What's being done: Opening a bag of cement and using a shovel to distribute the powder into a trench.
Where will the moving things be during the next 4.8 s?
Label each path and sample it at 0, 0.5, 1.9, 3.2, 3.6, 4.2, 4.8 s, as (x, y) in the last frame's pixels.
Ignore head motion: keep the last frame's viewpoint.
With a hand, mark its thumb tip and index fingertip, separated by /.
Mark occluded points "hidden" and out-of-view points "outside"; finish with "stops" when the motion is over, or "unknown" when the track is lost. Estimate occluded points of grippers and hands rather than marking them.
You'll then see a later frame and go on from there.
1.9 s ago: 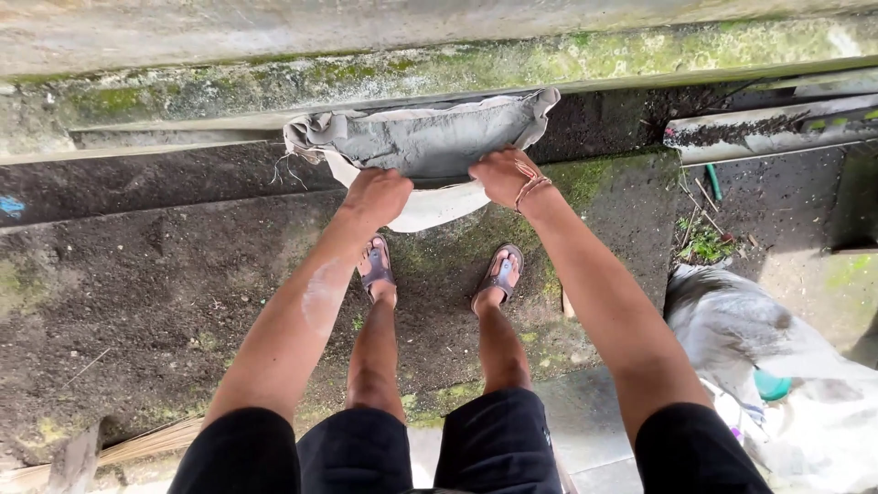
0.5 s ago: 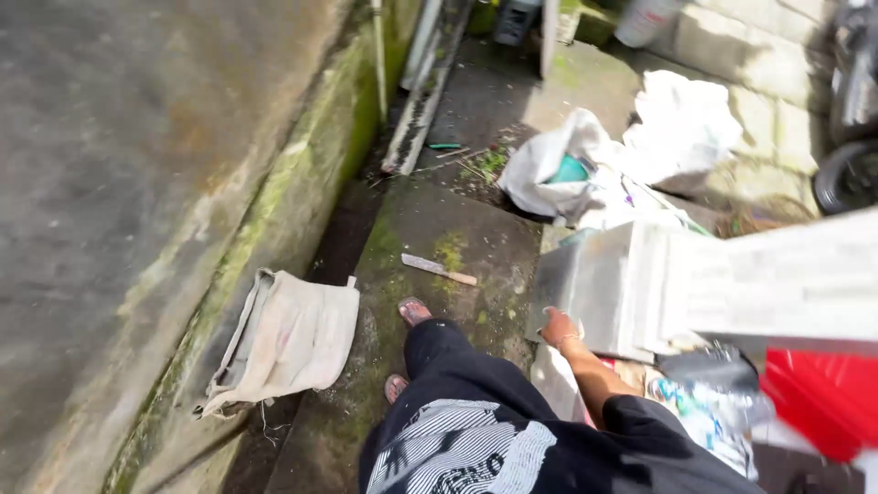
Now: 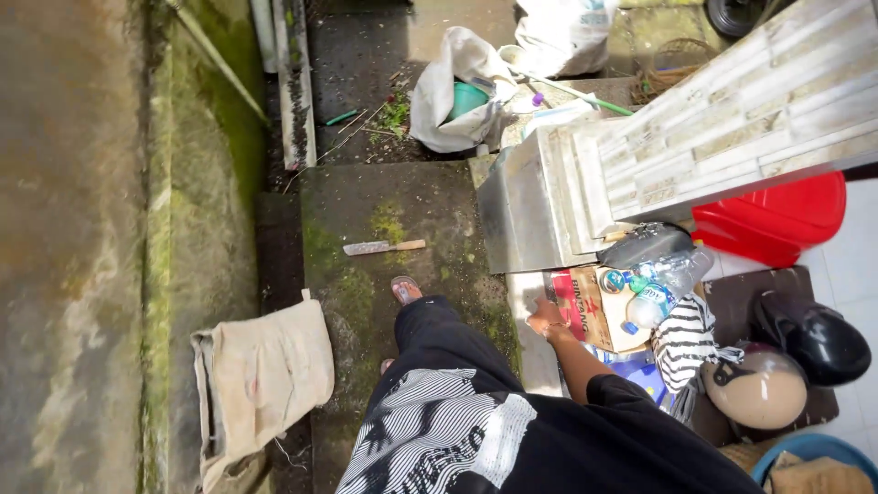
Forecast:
wooden-handled shovel: hidden hidden outside outside outside outside (488, 370)
right hand: (529, 317)/(533, 301) (504, 259)/(504, 248) (305, 371)/(292, 358) unknown

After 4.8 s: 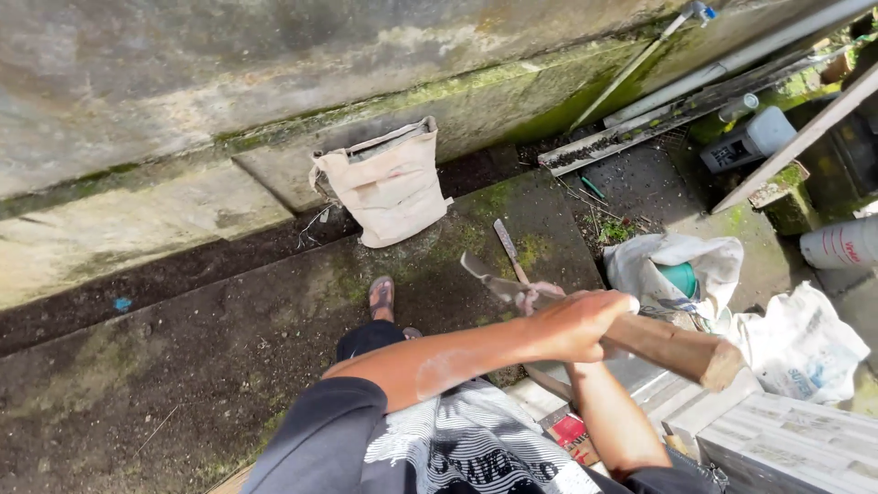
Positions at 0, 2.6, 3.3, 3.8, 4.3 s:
wooden-handled shovel: (604, 324) (489, 158) (472, 87) (472, 124) (463, 144)
left hand: (607, 349)/(626, 311) (400, 214)/(394, 216) (436, 116)/(434, 117) (448, 141)/(451, 147) (448, 152)/(449, 152)
right hand: (523, 306)/(518, 304) (668, 115)/(669, 126) (556, 38)/(575, 36) (571, 76)/(583, 86) (573, 141)/(588, 151)

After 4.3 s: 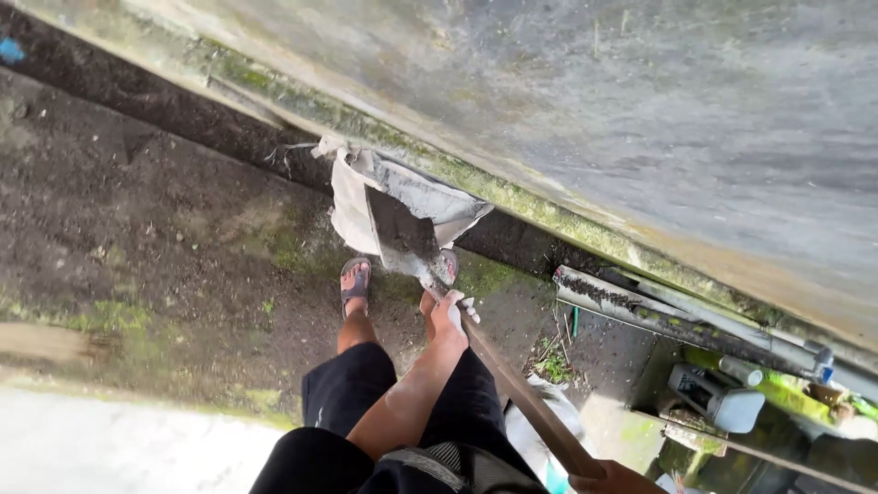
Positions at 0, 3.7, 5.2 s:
wooden-handled shovel: (473, 336) outside outside
left hand: (461, 292)/(461, 297) outside outside
right hand: (567, 475)/(571, 479) (106, 261)/(136, 242) outside

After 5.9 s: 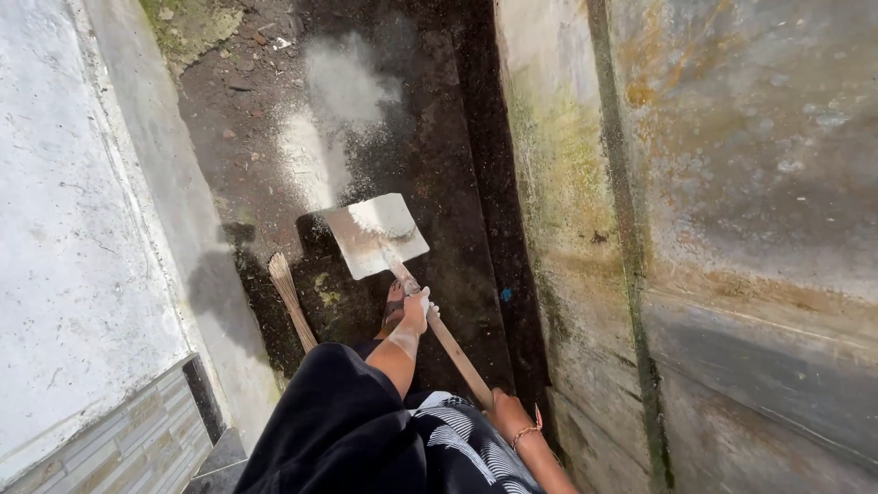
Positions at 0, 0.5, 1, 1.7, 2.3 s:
wooden-handled shovel: (428, 313) (474, 399) outside outside outside
left hand: (429, 287)/(411, 295) (479, 372)/(456, 354) outside outside outside
right hand: (482, 414)/(491, 405) outside outside outside outside

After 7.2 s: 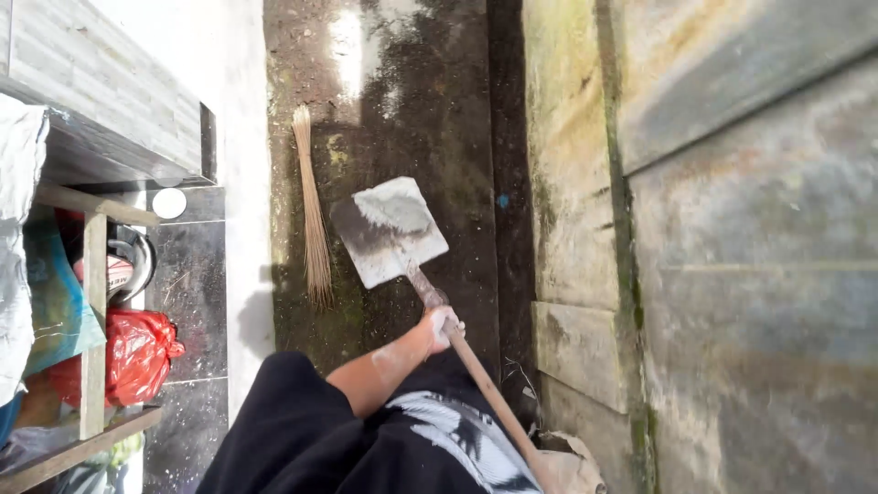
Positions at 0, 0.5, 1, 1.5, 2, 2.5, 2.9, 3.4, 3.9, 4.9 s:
wooden-handled shovel: (453, 332) (427, 158) outside outside outside outside outside outside outside (448, 181)
left hand: (461, 310)/(457, 307) (419, 138)/(410, 138) outside outside outside outside outside (420, 15)/(398, 30) outside (460, 200)/(451, 199)

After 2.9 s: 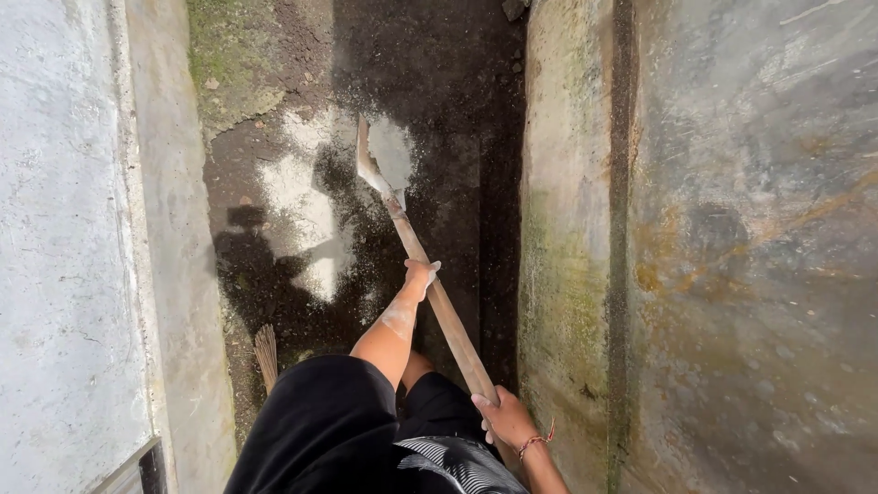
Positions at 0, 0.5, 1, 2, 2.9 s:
wooden-handled shovel: (423, 268) (385, 359) (351, 338) outside outside
left hand: (438, 260)/(405, 263) (403, 351)/(377, 356) (368, 328)/(349, 320) outside outside
right hand: (474, 395)/(481, 405) (451, 476)/(462, 484) (390, 479)/(397, 489) outside outside

